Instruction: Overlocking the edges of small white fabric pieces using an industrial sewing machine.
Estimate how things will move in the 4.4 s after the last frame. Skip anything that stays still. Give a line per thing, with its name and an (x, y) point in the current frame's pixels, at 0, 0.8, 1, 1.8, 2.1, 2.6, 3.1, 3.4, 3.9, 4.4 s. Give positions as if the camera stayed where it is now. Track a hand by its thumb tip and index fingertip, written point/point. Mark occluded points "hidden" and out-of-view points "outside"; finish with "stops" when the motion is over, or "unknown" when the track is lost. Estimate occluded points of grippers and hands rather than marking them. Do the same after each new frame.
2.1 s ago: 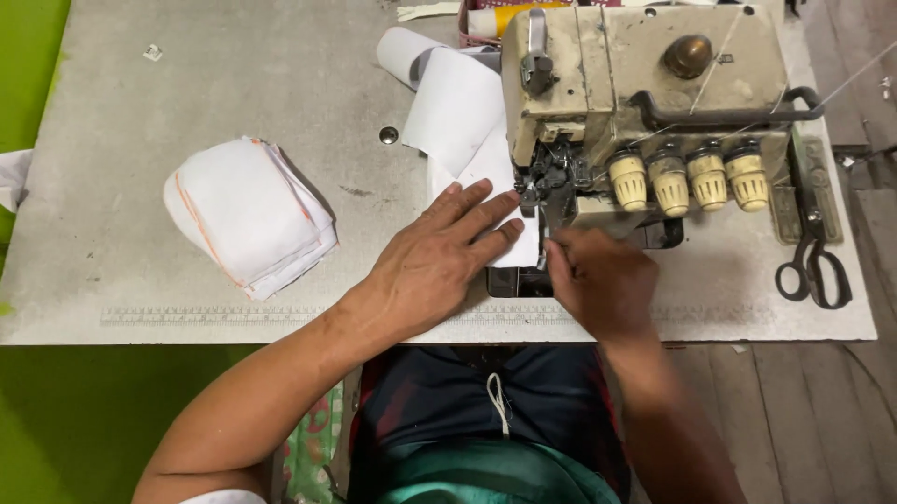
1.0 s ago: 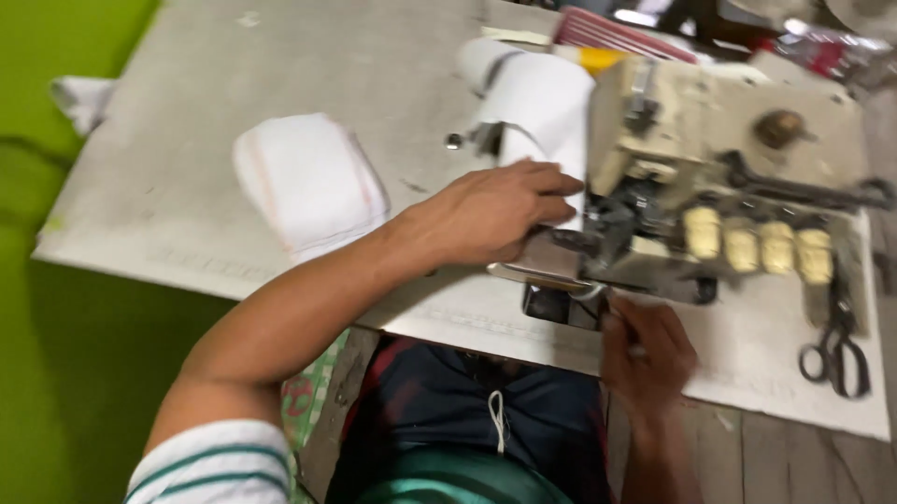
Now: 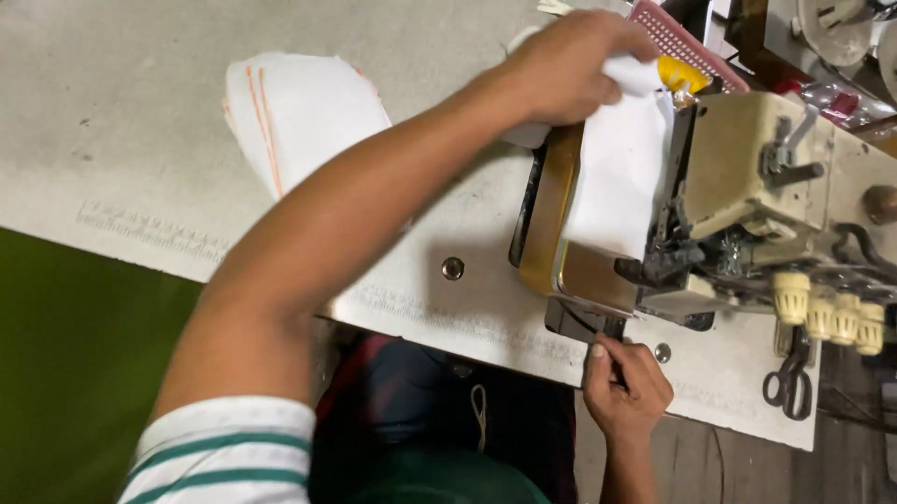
white fabric piece: (619, 179) (634, 194) (623, 190) stops
white fabric piece: hidden hidden hidden hidden (323, 152) (323, 131) (601, 403) (558, 333) (574, 343) (616, 354)
white fabric piece: (617, 77) (612, 98) (619, 100) (616, 119) stops
left hand: (612, 97)/(656, 53) (666, 215)/(664, 195) (620, 223)/(634, 178) (517, 138)/(527, 124) (330, 139)/(320, 67) (318, 56)/(307, 38) (624, 359)/(688, 328) (594, 322)/(631, 325) (619, 333)/(642, 330) (627, 340)/(664, 333)
right hand: (603, 346)/(599, 340) (606, 344)/(600, 340) (608, 348)/(599, 337) (608, 356)/(601, 347) (607, 347)/(598, 344) (603, 349)/(597, 342) outside/(621, 353) (550, 360)/(533, 364) (555, 378)/(541, 373) (604, 364)/(630, 305)

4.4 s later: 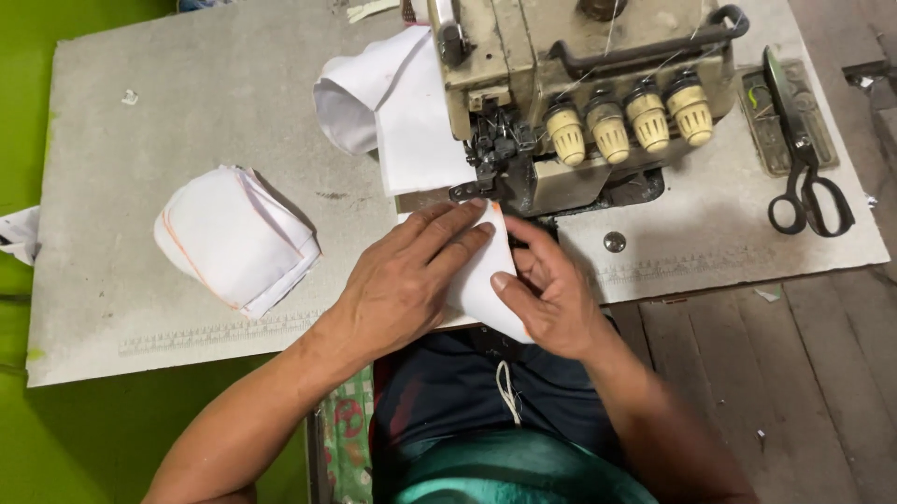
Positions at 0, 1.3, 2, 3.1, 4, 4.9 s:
white fabric piece: (482, 269) (472, 258) (449, 210) (428, 149) (414, 106) (414, 106)
white fabric piece: hidden hidden hidden hidden (243, 238) (448, 298)
left hand: (460, 254)/(490, 231) (437, 233)/(478, 198) (456, 284)/(489, 234) (471, 214)/(471, 173) (244, 214)/(217, 169) (470, 264)/(469, 250)
right hand: (497, 282)/(499, 219) (506, 301)/(503, 338) (496, 273)/(499, 319) (513, 265)/(505, 227) (515, 287)/(504, 277) (466, 325)/(480, 336)

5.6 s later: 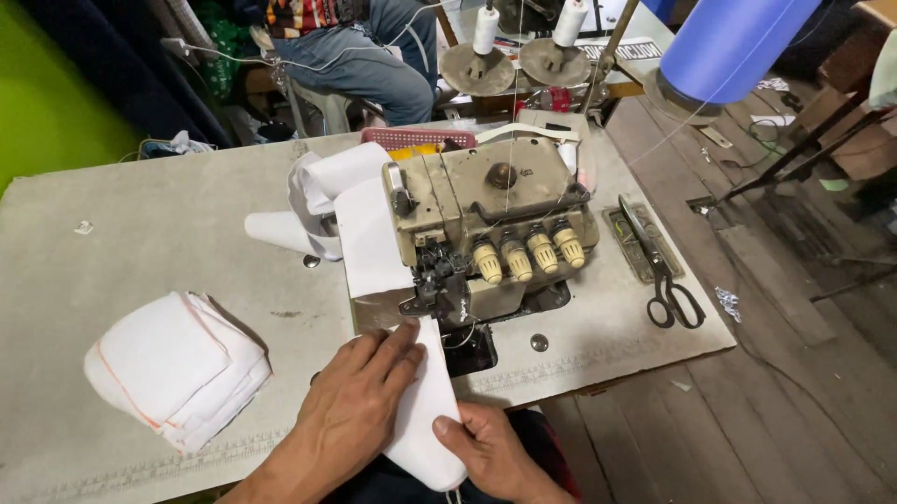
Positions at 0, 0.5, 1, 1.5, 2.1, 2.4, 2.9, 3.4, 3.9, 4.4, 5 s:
white fabric piece: (421, 403) (426, 406) (412, 402) (418, 393) (415, 389) (419, 380) (420, 374) (420, 380) (417, 364) (397, 318) (381, 285)
left hand: (390, 382)/(418, 348) (395, 392)/(422, 349) (390, 381)/(415, 342) (392, 373)/(415, 337) (395, 371)/(420, 336) (399, 362)/(424, 327) (395, 356)/(423, 322) (396, 362)/(423, 323) (393, 348)/(420, 312) (415, 350)/(423, 327) (417, 338)/(419, 304)
right hand: (438, 424)/(435, 439) (450, 436)/(449, 454) (449, 431)/(448, 473) (448, 420)/(451, 459) (446, 416)/(449, 453) (450, 406)/(453, 443) (450, 403)/(449, 437) (454, 415)/(453, 459) (453, 410)/(453, 456) (446, 368)/(440, 409) (458, 354)/(441, 381)

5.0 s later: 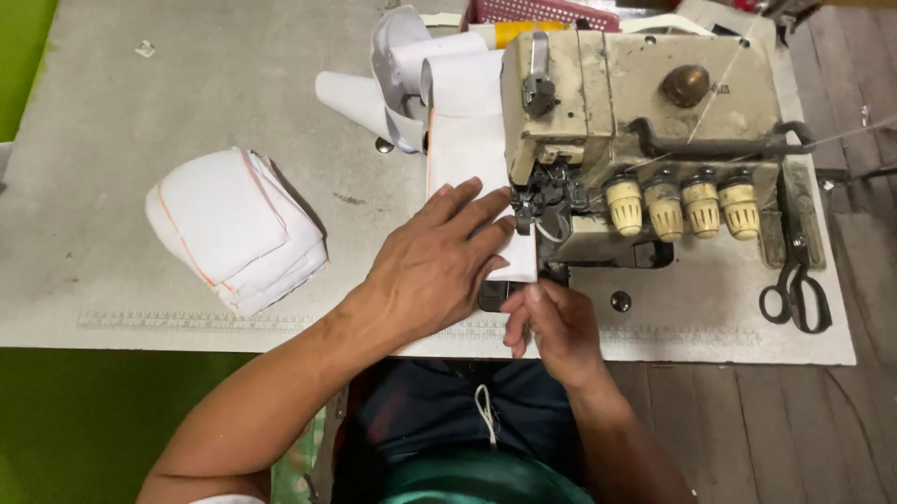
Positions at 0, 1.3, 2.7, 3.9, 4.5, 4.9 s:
white fabric piece: (476, 189) (470, 146) stops
white fabric piece: hidden (232, 224) (456, 355) (491, 307) (495, 303) (497, 302)
left hand: (503, 261)/(513, 222) (253, 211)/(229, 172) (450, 399)/(513, 312) (478, 276)/(505, 250) (482, 266)/(509, 247) (479, 274)/(510, 247)
right hand: (536, 286)/(507, 307) (544, 310)/(519, 318) (459, 411)/(463, 350) (516, 367)/(490, 392) (519, 365)/(498, 401) (523, 368)/(504, 410)

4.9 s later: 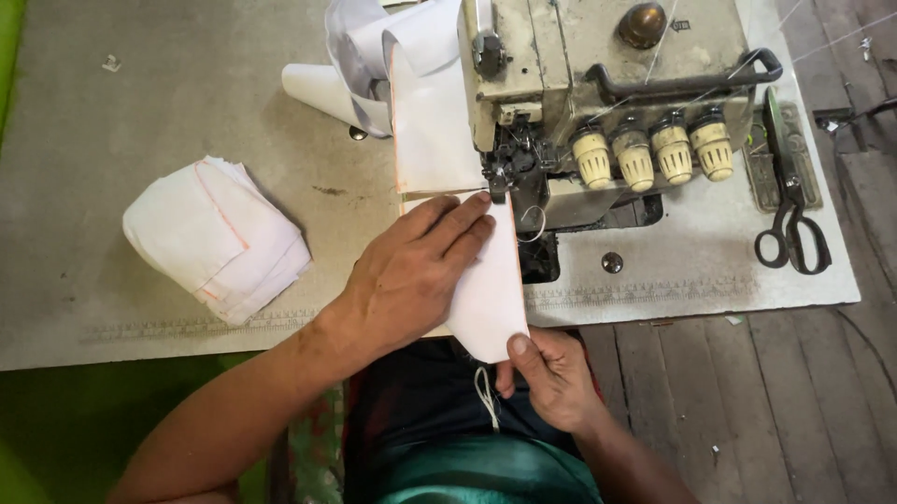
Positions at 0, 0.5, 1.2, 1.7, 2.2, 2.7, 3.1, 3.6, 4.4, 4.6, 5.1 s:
white fabric piece: (436, 126) (436, 126) (436, 126) (436, 126) (436, 126) (436, 126) (436, 126) (436, 126) (436, 126) (436, 126) (393, 30)
white fabric piece: (484, 277) (488, 259) (472, 238) (463, 231) (461, 190) (449, 160) (440, 130) (425, 145) (425, 145) (425, 145) (475, 140)
white fabric piece: (185, 224) (185, 224) (185, 224) (185, 224) (185, 224) (185, 224) (185, 224) (194, 259) (175, 258) stops
left hand: (460, 250)/(489, 220) (470, 226)/(483, 187) (481, 267)/(478, 237) (503, 293)/(502, 241) (497, 252)/(494, 197) (497, 219)/(498, 164) (428, 125)/(435, 98) (232, 225)/(212, 198) (264, 180)/(245, 147) (410, 117)/(460, 115) (467, 69)/(442, 76)
right hand: (515, 339)/(502, 382) (516, 295)/(504, 321) (493, 279)/(486, 300) (515, 309)/(502, 343) (520, 265)/(498, 295) (551, 275)/(527, 297) (563, 278)/(539, 289) (535, 289)/(516, 299) (513, 296)/(511, 326) (517, 298)/(514, 307) (515, 305)/(515, 311)

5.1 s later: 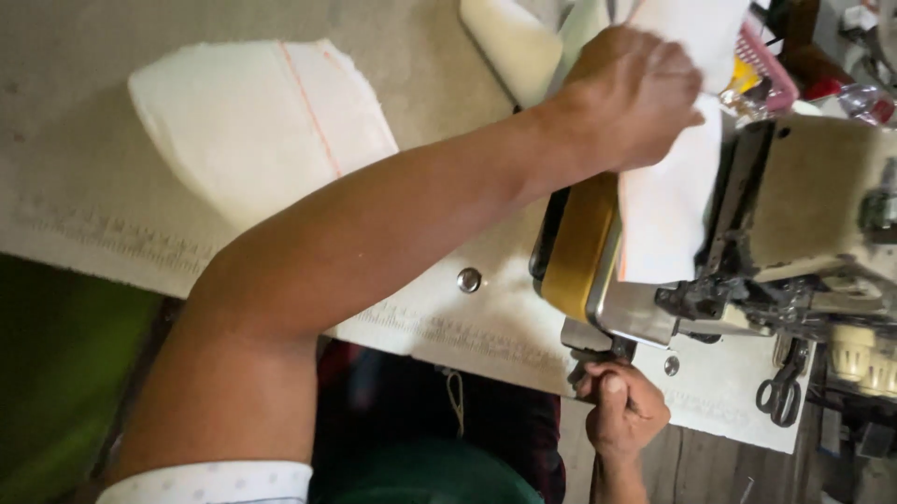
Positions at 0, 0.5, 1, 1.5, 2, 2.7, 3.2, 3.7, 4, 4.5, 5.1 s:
white fabric piece: (680, 35) (702, 53) (702, 53) (702, 53) (702, 53) (702, 53) (702, 53) (702, 53) (702, 53) hidden hidden
white fabric piece: (667, 199) (674, 169) stops
white fabric piece: (238, 126) (238, 126) (259, 162) (222, 117) (730, 494) (629, 384) (660, 379) (658, 375) (671, 338) (676, 266) (731, 214)
left hand: (703, 122)/(653, 103) (383, 71)/(362, 9) (259, 134)/(245, 13) (221, 35)/(202, 6) (703, 441)/(725, 391) (632, 357)/(684, 343) (651, 341)/(703, 323) (661, 385)/(696, 350) (679, 372)/(694, 323) (638, 370)/(681, 345) (666, 321)/(693, 280)
right hand: (611, 374)/(589, 371) (608, 369)/(584, 370) (612, 372)/(583, 376) (619, 384)/(584, 374) (620, 462)/(660, 335) (593, 405)/(570, 388) (637, 418)/(587, 442) (638, 427)/(589, 453) (653, 390)/(604, 414) (658, 345)/(611, 367) (634, 356)/(587, 359)

